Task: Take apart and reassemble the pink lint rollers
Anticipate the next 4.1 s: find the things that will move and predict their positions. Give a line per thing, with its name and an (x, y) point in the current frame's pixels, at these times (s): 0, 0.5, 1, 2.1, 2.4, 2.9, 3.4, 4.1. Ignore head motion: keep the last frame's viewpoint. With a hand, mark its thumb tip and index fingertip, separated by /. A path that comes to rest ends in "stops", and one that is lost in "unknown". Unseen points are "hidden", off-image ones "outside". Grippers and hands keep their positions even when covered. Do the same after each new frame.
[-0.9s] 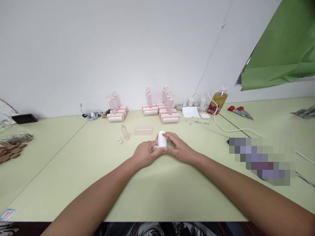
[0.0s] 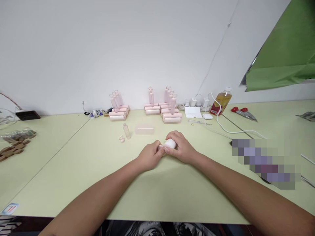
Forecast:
left hand: (166, 149)/(161, 153) (166, 145)/(163, 146) (168, 145)/(164, 146) (163, 145)/(161, 144) (163, 145)/(160, 143) (166, 142)/(162, 145) (167, 142)/(161, 145) (168, 139)/(161, 143)

